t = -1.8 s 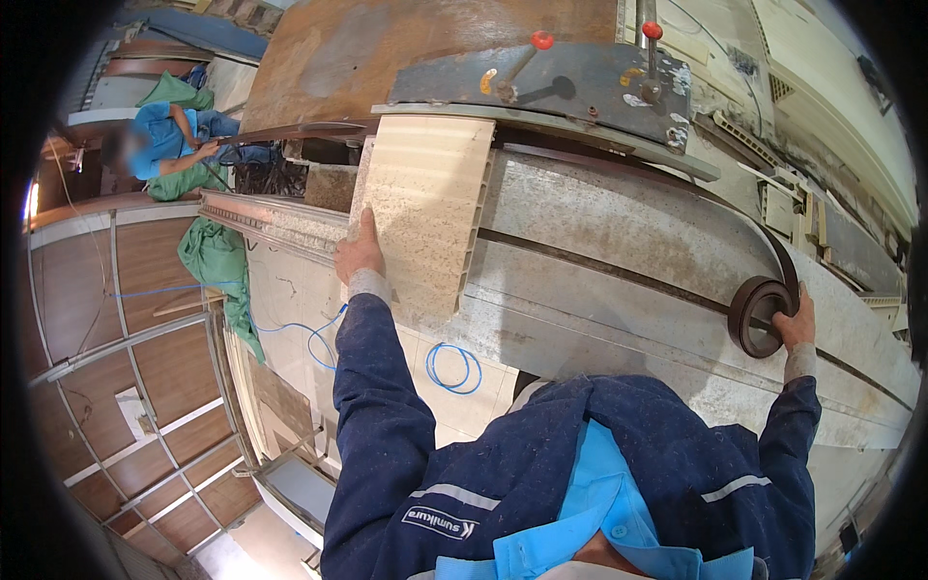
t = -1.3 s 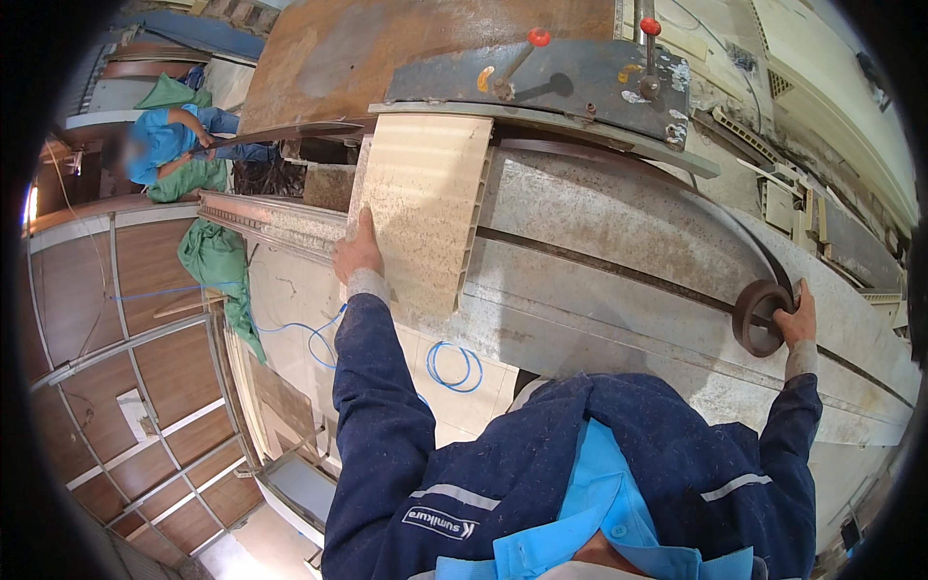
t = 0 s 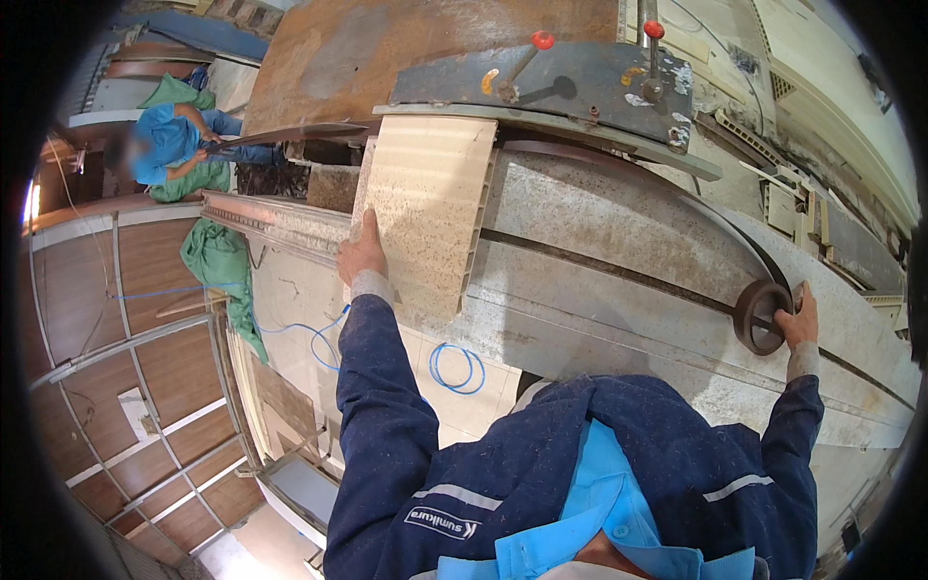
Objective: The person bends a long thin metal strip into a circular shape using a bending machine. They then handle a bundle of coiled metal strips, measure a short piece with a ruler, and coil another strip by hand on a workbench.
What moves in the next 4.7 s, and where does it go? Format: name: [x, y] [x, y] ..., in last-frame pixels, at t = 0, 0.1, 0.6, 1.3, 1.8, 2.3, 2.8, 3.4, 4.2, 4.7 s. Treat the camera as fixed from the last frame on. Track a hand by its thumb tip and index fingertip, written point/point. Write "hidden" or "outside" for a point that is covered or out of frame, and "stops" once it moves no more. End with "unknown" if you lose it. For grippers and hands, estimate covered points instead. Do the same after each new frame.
left hand: [373, 213]/[346, 247] [373, 213]/[345, 247] [375, 213]/[347, 246] [373, 212]/[348, 248] [373, 212]/[347, 247] [373, 213]/[345, 246] [373, 213]/[347, 247] [373, 213]/[348, 247] [371, 227]/[352, 223] [368, 213]/[350, 243]

